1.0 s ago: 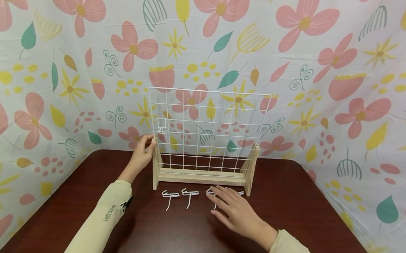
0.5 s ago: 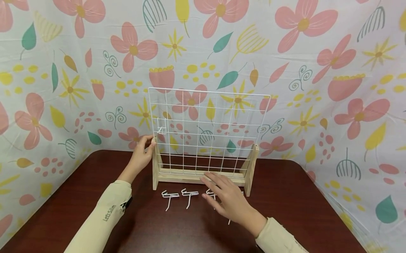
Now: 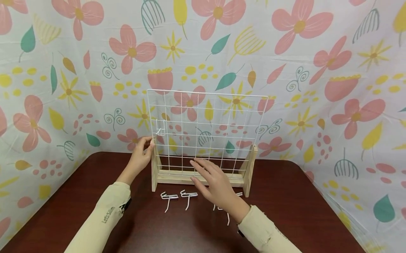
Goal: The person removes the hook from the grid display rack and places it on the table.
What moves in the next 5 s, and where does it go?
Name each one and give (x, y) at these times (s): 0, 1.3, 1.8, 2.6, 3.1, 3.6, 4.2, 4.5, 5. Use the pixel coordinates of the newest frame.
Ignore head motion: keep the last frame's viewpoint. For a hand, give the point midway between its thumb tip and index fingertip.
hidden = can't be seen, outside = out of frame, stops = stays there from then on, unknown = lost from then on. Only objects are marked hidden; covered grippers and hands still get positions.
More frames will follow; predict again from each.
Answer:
right hand: (197, 169) (176, 148) (170, 142) (165, 133) (164, 131) (163, 132) (162, 130) (164, 133) (169, 137)

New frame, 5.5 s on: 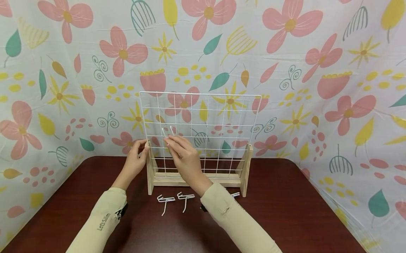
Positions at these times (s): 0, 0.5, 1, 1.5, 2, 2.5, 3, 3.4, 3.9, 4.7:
white metal hook: (168, 134) (175, 137) (184, 145) (193, 152) (199, 163) (200, 174) (200, 186) (200, 193) (200, 201) (198, 209)
right hand: (172, 143) (180, 149) (191, 156) (200, 162) (206, 173) (210, 186) (211, 197) (209, 205) (208, 213) (206, 220)

